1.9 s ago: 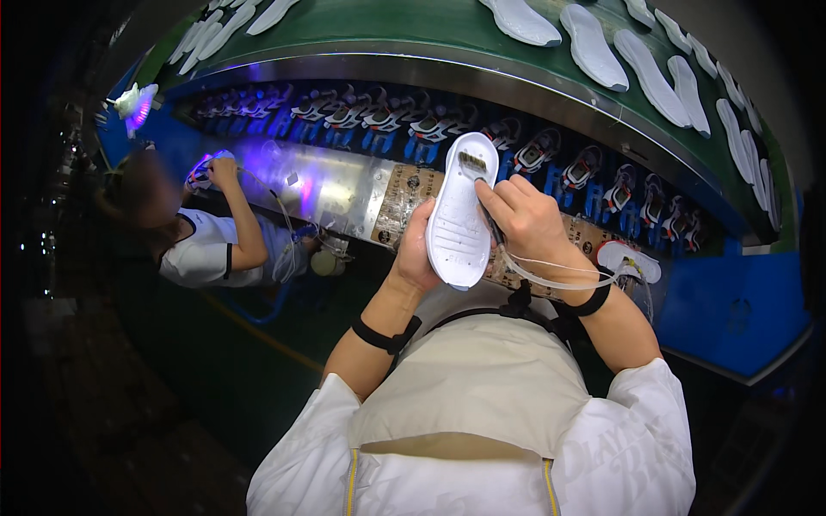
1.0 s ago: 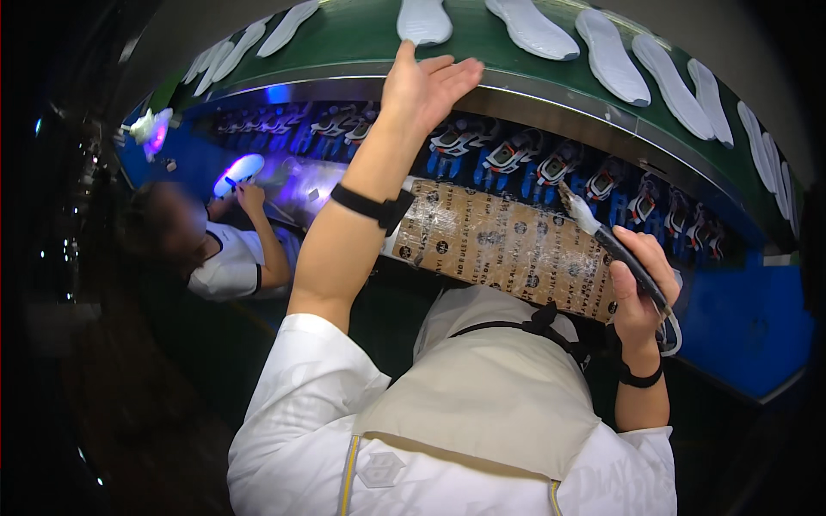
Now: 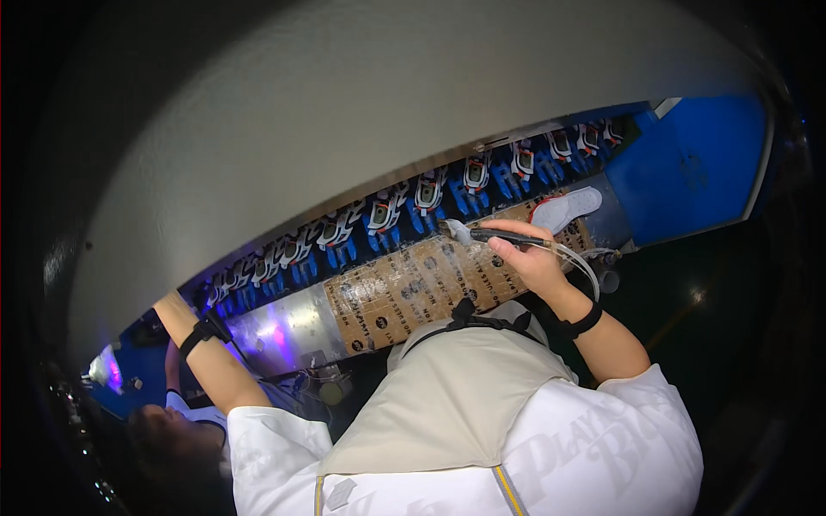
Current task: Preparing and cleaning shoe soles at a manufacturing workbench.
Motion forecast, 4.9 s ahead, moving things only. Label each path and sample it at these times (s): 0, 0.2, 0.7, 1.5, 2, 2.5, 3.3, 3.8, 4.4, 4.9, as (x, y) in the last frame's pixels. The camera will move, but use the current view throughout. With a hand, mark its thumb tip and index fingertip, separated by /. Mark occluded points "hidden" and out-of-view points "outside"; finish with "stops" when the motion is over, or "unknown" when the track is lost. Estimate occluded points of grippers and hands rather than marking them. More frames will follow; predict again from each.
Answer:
black-handled brush with clear tube: (497, 235) (500, 237) (455, 264) (444, 293) (447, 337) (452, 334) (458, 304) (454, 298) (438, 273) (412, 263)
white shoe sole: (223, 261) (239, 264) (418, 316) (412, 300) (364, 306) (338, 303) (398, 238) (376, 274) (338, 314) (385, 301)
left hand: (123, 266)/(129, 252) (183, 278)/(189, 260) (354, 299)/(396, 260) (343, 285)/(372, 245) (298, 285)/(352, 241) (256, 279)/(317, 231) (365, 153)/(412, 173) (369, 191)/(393, 215) (294, 309)/(330, 282) (377, 304)/(398, 279)
right hand: (491, 244)/(485, 227) (496, 242)/(488, 231) (453, 266)/(439, 260) (444, 303)/(426, 296) (439, 342)/(419, 338) (453, 341)/(422, 344) (452, 313)/(424, 311) (447, 302)/(416, 297) (438, 284)/(423, 277) (401, 275)/(400, 268)

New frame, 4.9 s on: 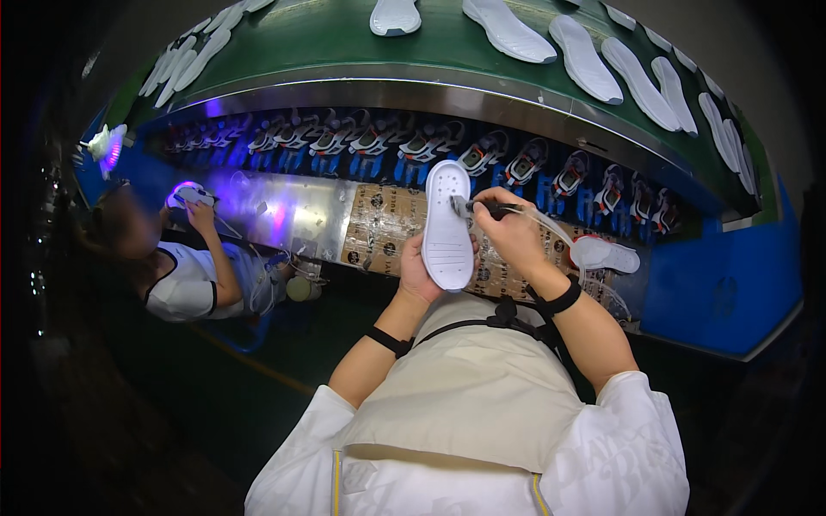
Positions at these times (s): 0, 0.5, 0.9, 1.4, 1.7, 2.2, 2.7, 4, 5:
black-handled brush with clear tube: (490, 209) (489, 210) (472, 222) (470, 250) (471, 287) (477, 270) (493, 262) (450, 220) (435, 230)
white shoe sole: (448, 226) (438, 202) (439, 199) (407, 173) (400, 150) (464, 161) (460, 177) (526, 61) (526, 61)
left hand: (423, 230)/(457, 219) (406, 204)/(446, 187) (403, 202)/(447, 182) (375, 177)/(435, 158) (356, 158)/(439, 144) (408, 135)/(471, 156) (418, 145)/(461, 170) (441, 190)/(473, 206) (428, 214)/(444, 216)
right hand: (475, 213)/(476, 208) (474, 221)/(468, 198) (463, 235)/(456, 210) (454, 279)/(436, 254) (460, 300)/(441, 279) (471, 285)/(447, 266) (477, 292)/(459, 272) (505, 334)/(487, 279) (663, 150)/(686, 119)

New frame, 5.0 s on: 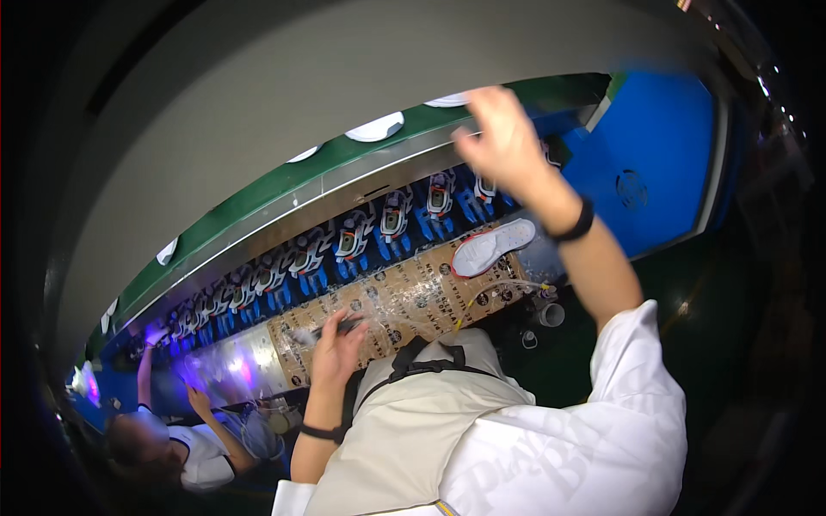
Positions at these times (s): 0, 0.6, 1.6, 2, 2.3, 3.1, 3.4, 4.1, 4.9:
black-handled brush with clear tube: (341, 326) (295, 379) (293, 390) (297, 404) (302, 412) (298, 409) (292, 399) (315, 306) (369, 305)
white shoe sole: (168, 250) (168, 250) (168, 250) (168, 250) (168, 250) (160, 214) (169, 217) (196, 210) (196, 210)
white shoe sole: (305, 154) (305, 154) (305, 154) (305, 154) (199, 190) (216, 192) stops
white shoe sole: (112, 287) (112, 287) (112, 287) (112, 287) (112, 287) (112, 287) (112, 287) (112, 287) (179, 330)
white shoe sole: (376, 128) (376, 128) (376, 128) (276, 146) (269, 161) stops
white shoe sole: (448, 99) hidden (370, 112) (344, 117) stops
left hand: (326, 319)/(342, 310) (276, 378)/(288, 363) (276, 391)/(287, 376) (280, 403)/(289, 389) (286, 413)/(294, 399) (290, 406)/(298, 390) (280, 395)/(292, 378) (302, 324)/(340, 357) (100, 292)/(104, 285)
right hand: (463, 129)/(459, 84) (483, 85)/(485, 66) (367, 107)/(372, 82) (302, 151)/(317, 105) (202, 189)/(217, 150) (167, 241)/(168, 193) (167, 245)/(163, 198) (321, 292)/(314, 285) (376, 312)/(376, 295)

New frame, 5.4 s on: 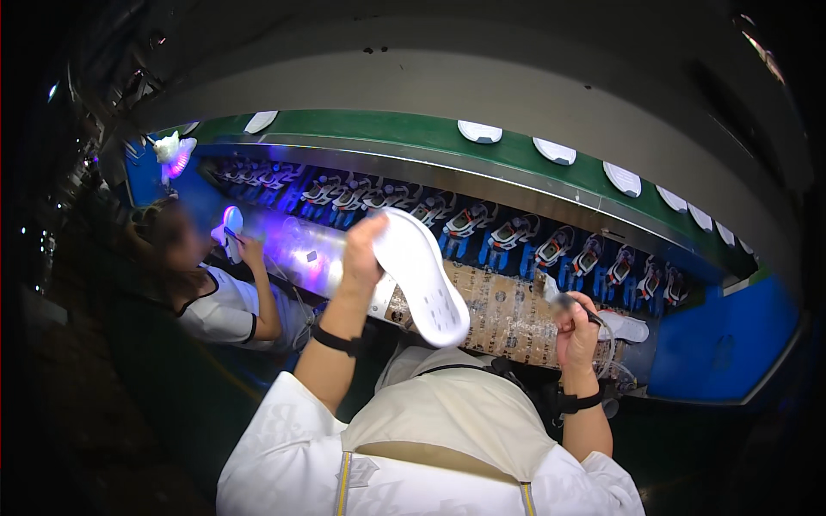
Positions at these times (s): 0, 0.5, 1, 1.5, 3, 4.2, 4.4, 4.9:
black-handled brush with clear tube: (570, 304) (512, 266) (505, 244) (495, 269) (493, 309) (487, 281) (485, 261) (493, 245)
white shoe sole: (419, 276) (459, 289) (467, 275) (452, 263) (489, 244) (439, 301) (457, 278) (453, 265)
left hand: (380, 219)/(397, 220) (417, 249)/(478, 252) (426, 237)/(474, 231) (411, 226)/(456, 216) (509, 193)/(509, 227) (423, 294)/(451, 294) (437, 278)/(468, 273) (429, 260)/(469, 253)
right hand: (574, 303)/(570, 294) (505, 265)/(501, 257) (493, 251)/(489, 237) (480, 283)/(476, 263) (493, 323)/(472, 305) (480, 281)/(480, 280) (473, 261)/(477, 256) (484, 243)/(486, 228)

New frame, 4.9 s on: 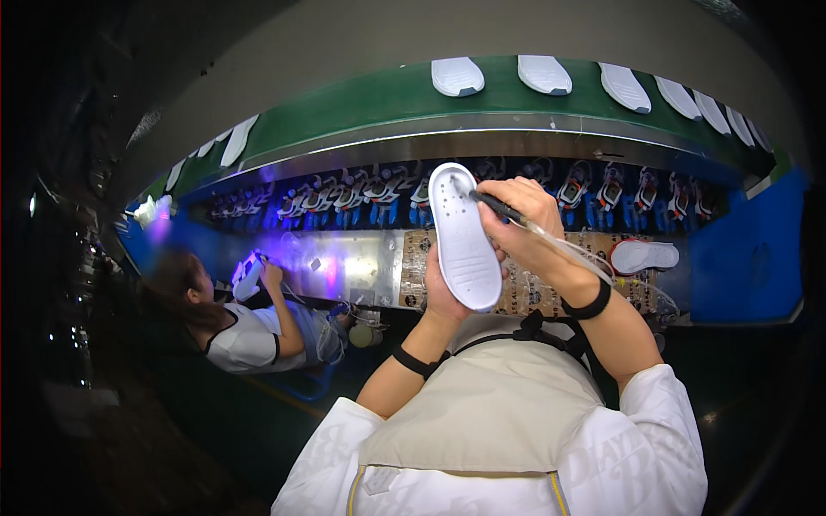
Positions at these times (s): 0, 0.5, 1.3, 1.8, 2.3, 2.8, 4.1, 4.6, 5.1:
black-handled brush with clear tube: (497, 206) (468, 233) (472, 257) (474, 274) (475, 271) (469, 272) (526, 268) (529, 232) (476, 230)
white shoe sole: (463, 237) (461, 240) (427, 217) (385, 194) (431, 188) (438, 192) hidden hidden (391, 90)
white shoe sole: (239, 141) (239, 141) (239, 141) (239, 141) (239, 141) (239, 141) hidden (242, 169) (412, 262)
left hand: (435, 238)/(476, 219) (429, 243)/(464, 220) (394, 229)/(434, 198) (352, 210)/(412, 177) (384, 182)/(445, 182) (401, 183)/(449, 191) (230, 149)/(230, 152) (233, 164)/(236, 159) (378, 233)/(438, 222)
right hand: (487, 206)/(484, 188) (460, 240)/(450, 221) (456, 270)/(447, 249) (462, 289)/(449, 268) (468, 298)/(443, 280) (464, 290)/(448, 272) (522, 280)/(521, 258) (525, 235)/(523, 225) (475, 235)/(467, 222)

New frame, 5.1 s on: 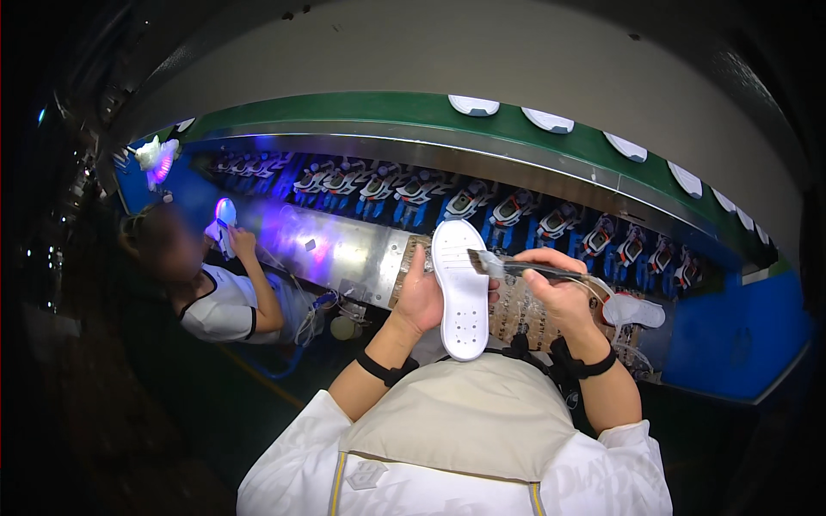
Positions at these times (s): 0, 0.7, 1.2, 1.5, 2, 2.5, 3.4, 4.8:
black-handled brush with clear tube: (527, 268) (493, 289) (496, 315) (500, 327) (518, 302) (518, 297) (490, 274) (456, 269)
white shoe sole: (461, 289) (467, 268) (433, 230) (432, 212) (498, 203) (482, 230) (438, 283) (436, 240)
left hand: (414, 241)/(478, 245) (421, 225)/(470, 215) (382, 195)/(456, 187) (375, 162)/(464, 164) (486, 125)/(530, 158) (508, 162)/(517, 200) (415, 279)/(447, 286) (403, 248)/(444, 232)
right hand: (525, 274)/(519, 258) (483, 300)/(469, 282) (484, 317)/(468, 300) (496, 345)/(472, 331) (504, 315)/(484, 296) (506, 306)/(485, 290) (480, 275)/(479, 273) (437, 267)/(426, 247)

